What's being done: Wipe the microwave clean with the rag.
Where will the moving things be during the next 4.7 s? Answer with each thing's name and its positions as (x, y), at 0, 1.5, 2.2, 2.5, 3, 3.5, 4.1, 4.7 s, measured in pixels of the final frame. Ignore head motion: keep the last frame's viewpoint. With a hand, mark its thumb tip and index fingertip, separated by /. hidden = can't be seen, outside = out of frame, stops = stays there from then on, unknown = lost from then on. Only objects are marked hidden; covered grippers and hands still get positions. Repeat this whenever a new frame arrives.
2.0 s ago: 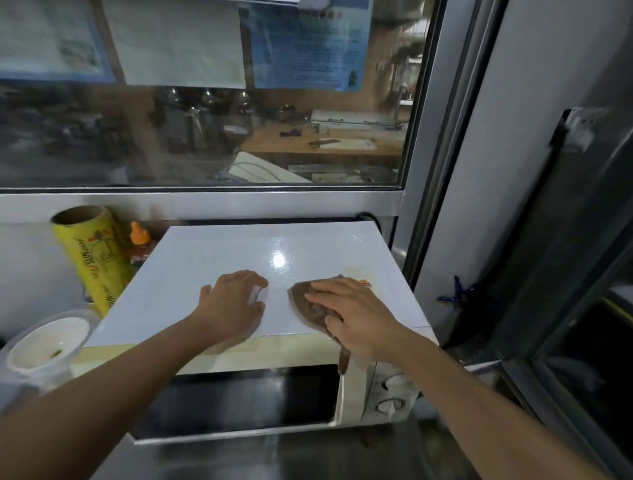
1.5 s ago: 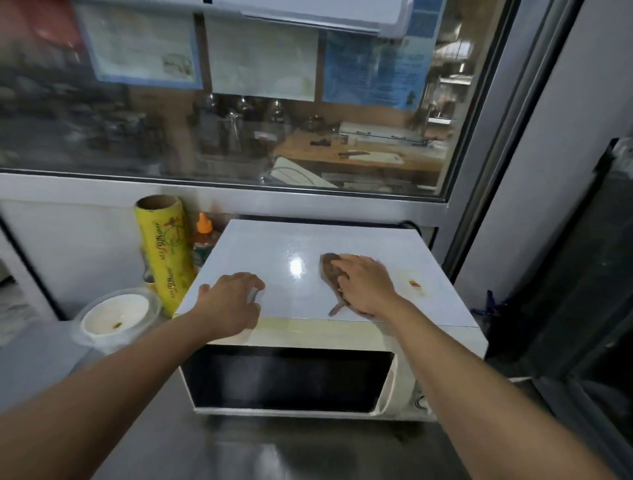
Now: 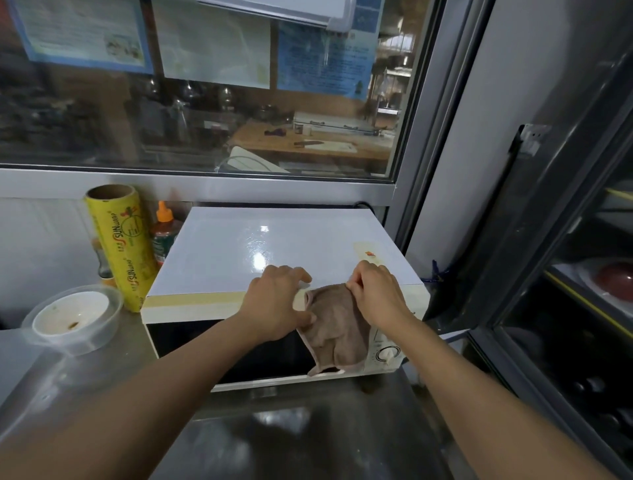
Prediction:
brown cleaning rag: (334, 327) (338, 311) (360, 292) (371, 269) (400, 223) (380, 252) (359, 222) (342, 214)
left hand: (314, 313)/(309, 275) (312, 272)/(307, 275) (319, 262)/(317, 230) (337, 243)/(346, 242) (361, 209)/(366, 204) (352, 227)/(350, 230) (296, 223)/(297, 214) (297, 226)/(295, 214)
right hand: (350, 276)/(354, 281) (374, 282)/(387, 279) (402, 266)/(394, 249) (413, 248)/(402, 238) (428, 219)/(425, 212) (395, 236)/(382, 230) (372, 222)/(362, 213) (347, 215)/(332, 208)

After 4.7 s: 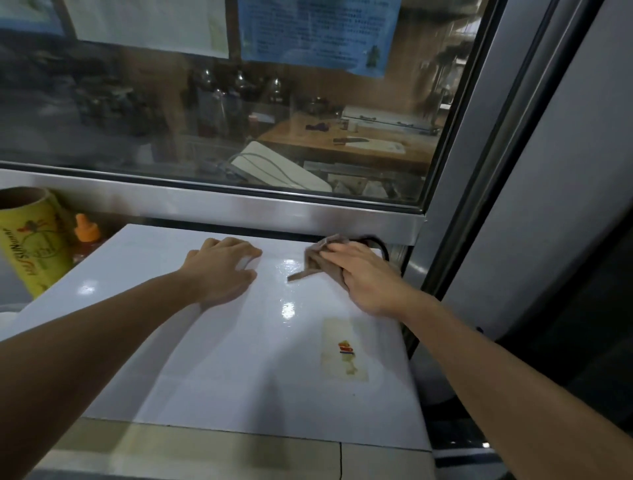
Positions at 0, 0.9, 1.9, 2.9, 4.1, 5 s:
brown cleaning rag: (327, 258) (236, 293) (120, 299) (102, 250) (107, 269) (133, 401)
left hand: (256, 269)/(261, 248) (157, 267)/(168, 242) (58, 299)/(72, 259) (39, 315)/(16, 296) outside (85, 391)/(92, 330)
right hand: (332, 262)/(314, 246) (257, 291)/(229, 276) (147, 292)/(113, 283) (118, 247)/(96, 250) (115, 279)/(108, 260) (178, 404)/(119, 383)

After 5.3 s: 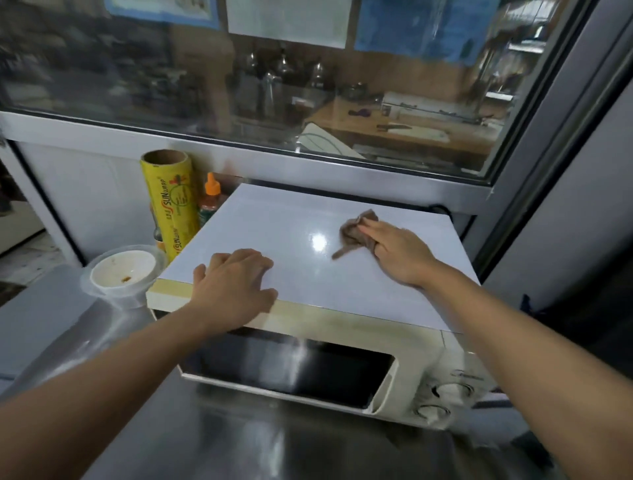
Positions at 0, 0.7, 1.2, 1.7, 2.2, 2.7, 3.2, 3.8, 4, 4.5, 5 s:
brown cleaning rag: (359, 232) (434, 245) (493, 340) (411, 315) (411, 314) (216, 282) (278, 291) (163, 278) (269, 292) (221, 285) (420, 320)
left hand: (273, 283)/(272, 256) (339, 294)/(336, 271) (335, 304)/(335, 287) (320, 307)/(320, 284) (249, 319)/(264, 279) (174, 306)/(186, 258) (161, 308)/(169, 259) (134, 324)/(146, 254) (156, 320)/(165, 247) (187, 311)/(191, 271) (330, 334)/(340, 293)
right hand: (367, 236)/(353, 222) (451, 252)/(434, 236) (497, 365)/(481, 299) (405, 374)/(417, 308) (406, 356)/(414, 305) (205, 314)/(223, 276) (274, 326)/(282, 286) (168, 314)/(164, 274) (267, 334)/(272, 287) (220, 322)/(224, 276) (422, 353)/(426, 312)

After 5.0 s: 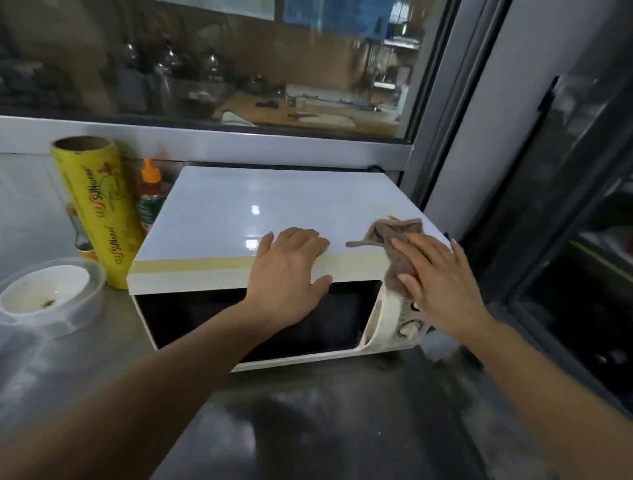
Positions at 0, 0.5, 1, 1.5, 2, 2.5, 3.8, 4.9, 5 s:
brown cleaning rag: (395, 247) (453, 253) (460, 274) (413, 291) (404, 303) (405, 288) (450, 282) (433, 321) (422, 323)
left hand: (329, 272)/(328, 237) (355, 268)/(353, 252) (357, 269)/(353, 252) (356, 267)/(355, 250) (350, 266)/(351, 252) stops
right hand: (401, 272)/(397, 239) (450, 271)/(468, 237) (447, 285)/(477, 264) (388, 302)/(410, 279) (367, 314)/(396, 298) (372, 294)/(396, 285) (443, 279)/(460, 279) (428, 323)/(438, 317) (411, 324)/(416, 321)

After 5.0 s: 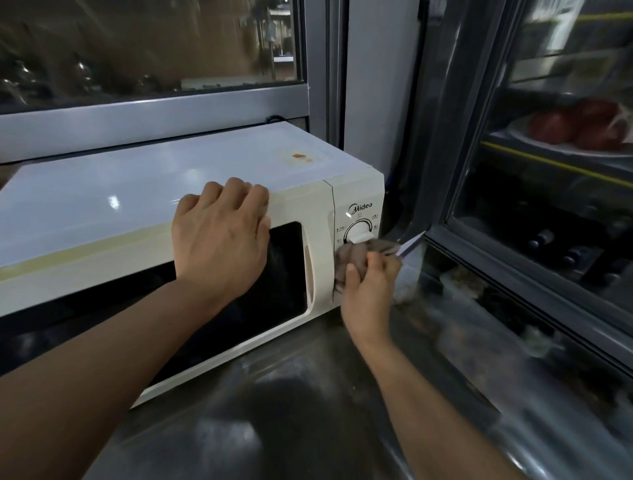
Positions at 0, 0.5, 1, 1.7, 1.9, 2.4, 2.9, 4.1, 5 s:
brown cleaning rag: (362, 258) (372, 256) (369, 263) (371, 281) (372, 281) (356, 299) (347, 281) (332, 312) (291, 330)
left hand: (257, 215)/(251, 200) (258, 216)/(252, 201) (259, 215)/(253, 201) (259, 214)/(252, 199) (260, 213)/(252, 196) (261, 213)/(252, 199) (257, 215)/(251, 201) (260, 216)/(252, 197) (189, 227)/(197, 186)
right hand: (351, 263)/(356, 258) (380, 252)/(385, 245) (371, 258)/(378, 253) (375, 272)/(382, 271) (378, 276)/(385, 271) (352, 297)/(358, 291) (347, 267)/(354, 275) (336, 309)/(337, 301) (301, 317)/(294, 325)

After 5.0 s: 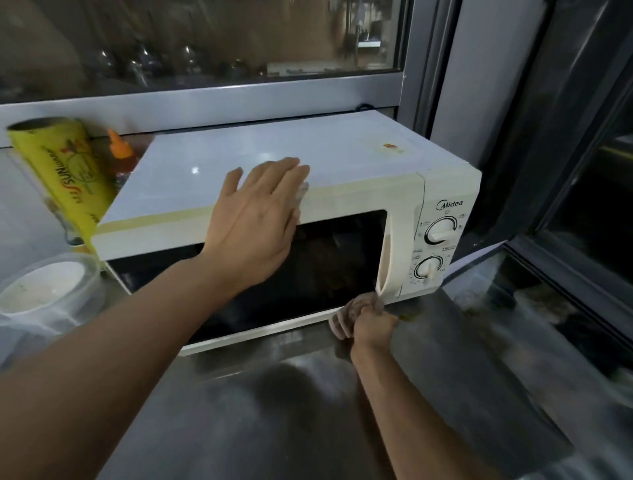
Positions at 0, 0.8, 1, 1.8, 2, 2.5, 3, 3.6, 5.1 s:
brown cleaning rag: (355, 313) (339, 319) (364, 314) (297, 329) (278, 334) (237, 344) (168, 367) (127, 272) (172, 273)
left hand: (292, 203)/(302, 166) (187, 220)/(198, 202) (188, 220)/(200, 202) (130, 240)/(151, 207) (132, 238)/(151, 207) (125, 240)/(150, 205) (71, 254)/(122, 210) (67, 241)/(115, 209) (102, 243)/(139, 204)
right hand: (366, 303)/(359, 309) (345, 314)/(338, 312) (371, 305)/(368, 306) (301, 327)/(306, 322) (283, 333)/(289, 327) (241, 349)/(248, 340) (176, 359)/(183, 358) (112, 268)/(127, 267) (154, 280)/(170, 259)

